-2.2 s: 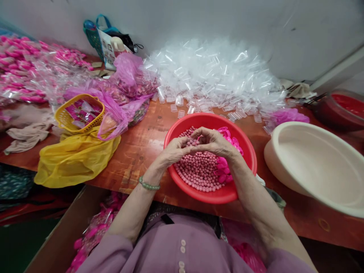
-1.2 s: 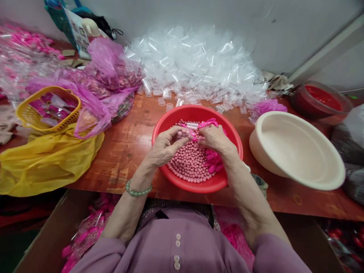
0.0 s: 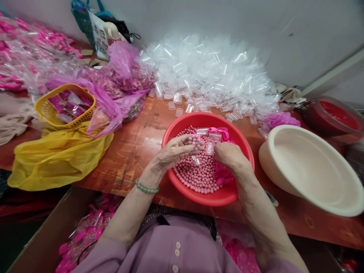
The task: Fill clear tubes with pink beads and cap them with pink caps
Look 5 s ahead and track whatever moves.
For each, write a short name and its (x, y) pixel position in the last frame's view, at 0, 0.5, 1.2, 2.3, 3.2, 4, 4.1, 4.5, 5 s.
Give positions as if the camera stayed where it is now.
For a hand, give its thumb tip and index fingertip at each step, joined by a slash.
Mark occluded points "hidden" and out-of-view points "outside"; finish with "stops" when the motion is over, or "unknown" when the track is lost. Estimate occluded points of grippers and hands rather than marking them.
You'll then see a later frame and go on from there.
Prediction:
clear plastic tube for pink beads: (193, 142) (192, 141) (189, 142) (184, 136) (190, 144) (191, 146) (190, 146) (190, 146) (188, 141)
pink plastic cap: hidden hidden (201, 140) (198, 143) (194, 137) (195, 142) (194, 142) (196, 139) (192, 133)
left hand: (198, 147)/(201, 138) (199, 146)/(198, 139) (202, 149)/(195, 143) (198, 141)/(190, 136) (203, 152)/(200, 146) (198, 153)/(196, 150) (198, 153)/(196, 151) (199, 152)/(197, 149) (202, 149)/(196, 144)
right hand: (220, 154)/(216, 153) (216, 155)/(213, 157) (202, 136)/(201, 131) (201, 146)/(202, 136) (193, 138)/(198, 134) (194, 143)/(197, 141) (193, 143)/(197, 144) (200, 136)/(202, 136) (193, 134)/(196, 131)

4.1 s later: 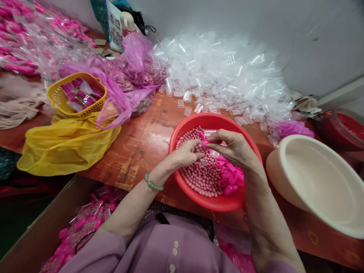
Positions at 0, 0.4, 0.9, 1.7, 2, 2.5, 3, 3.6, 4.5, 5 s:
clear plastic tube for pink beads: (199, 148) (199, 147) (199, 143) (199, 143) (198, 143) (201, 147) (198, 144) (196, 146) (192, 150) (116, 188)
pink plastic cap: (205, 144) (207, 142) (204, 135) (206, 134) (202, 136) (204, 141) (201, 137) (198, 138) (193, 138) (123, 179)
left hand: (206, 155)/(205, 153) (208, 154)/(206, 152) (212, 152)/(206, 146) (212, 152)/(203, 148) (214, 153)/(204, 149) (208, 157)/(208, 151) (213, 154)/(205, 149) (206, 152)/(205, 150) (193, 128)/(196, 140) (127, 166)/(136, 173)
right hand: (204, 145)/(208, 146) (212, 139)/(214, 139) (206, 136)/(207, 133) (206, 136)/(209, 133) (203, 138)/(205, 136) (203, 144)/(207, 141) (194, 155)/(202, 134) (194, 152)/(197, 132) (188, 152)/(188, 131) (211, 151)/(209, 151)

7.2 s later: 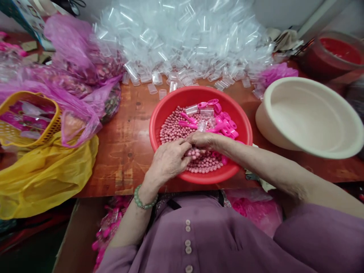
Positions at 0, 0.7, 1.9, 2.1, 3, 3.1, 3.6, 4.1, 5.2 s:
clear plastic tube for pink beads: (193, 152) (179, 134) (175, 130) (175, 129) (173, 128) (174, 127) (177, 127) (174, 129) (171, 119)
left hand: (194, 153)/(191, 150) (189, 139)/(185, 135) (181, 140)/(181, 123) (182, 140)/(181, 123) (179, 129)/(182, 123) (179, 129)/(182, 123) (179, 129)/(183, 125) (185, 137)/(183, 129) (181, 121)/(178, 119)
right hand: (183, 145)/(186, 152) (200, 122)/(199, 124) (214, 124)/(210, 125) (209, 120)/(206, 118) (182, 118)/(180, 120) (185, 110)/(186, 112) (179, 115)/(182, 120) (182, 118)/(180, 127) (197, 120)/(195, 121)

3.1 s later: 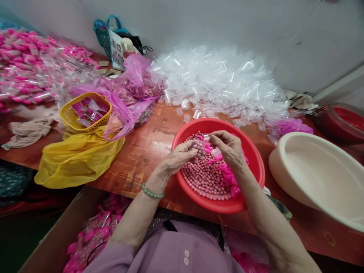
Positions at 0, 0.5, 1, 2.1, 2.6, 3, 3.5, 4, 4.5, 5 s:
clear plastic tube for pink beads: (197, 147) (199, 148) (198, 149) (195, 140) (193, 138) (193, 139) (191, 139) (193, 142) (194, 143) (197, 148)
pink plastic cap: hidden hidden hidden (207, 147) (207, 147) (206, 148) (202, 140) (205, 144) (205, 143) (203, 141)
left hand: (202, 150)/(204, 146) (202, 150)/(204, 148) (206, 158)/(204, 151) (203, 144)/(200, 142) (200, 140)/(198, 138) (199, 140)/(197, 138) (201, 143)/(195, 138) (207, 145)/(199, 142) (208, 149)/(201, 145) (210, 157)/(202, 154)
right hand: (209, 136)/(208, 138) (205, 140)/(204, 143) (207, 142)/(201, 149) (214, 147)/(211, 147) (214, 149)/(215, 146) (207, 148)/(205, 145) (203, 145)/(204, 147) (205, 149)/(209, 144) (205, 145)/(204, 139) (203, 142)/(200, 137)

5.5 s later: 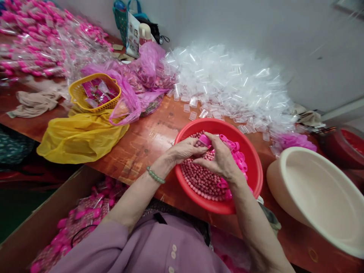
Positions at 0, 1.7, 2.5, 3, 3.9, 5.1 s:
clear plastic tube for pink beads: (200, 146) (107, 191) hidden hidden hidden hidden
pink plastic cap: (205, 140) (113, 186) hidden hidden hidden hidden
clear plastic tube for pink beads: hidden hidden hidden hidden (203, 147) (217, 161)
left hand: (214, 151)/(205, 151) (113, 180)/(113, 188) (211, 138)/(211, 139) (216, 139)/(215, 138) (201, 147)/(197, 149) (217, 173)/(223, 166)
right hand: (195, 156)/(201, 133) (208, 145)/(207, 141) unknown

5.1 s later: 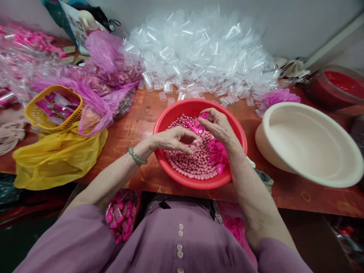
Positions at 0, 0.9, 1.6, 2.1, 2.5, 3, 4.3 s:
clear plastic tube for pink beads: (195, 142) (182, 123) (185, 130) (186, 132) (184, 130) stops
pink plastic cap: hidden (191, 123) (195, 118) (192, 119) (194, 121) (193, 116) (184, 122)
left hand: (195, 153)/(202, 145) (196, 126)/(194, 123) (194, 135)/(193, 133) (194, 143)/(191, 139) (192, 139)/(190, 134) (187, 115)/(193, 129) (193, 131)/(188, 139)

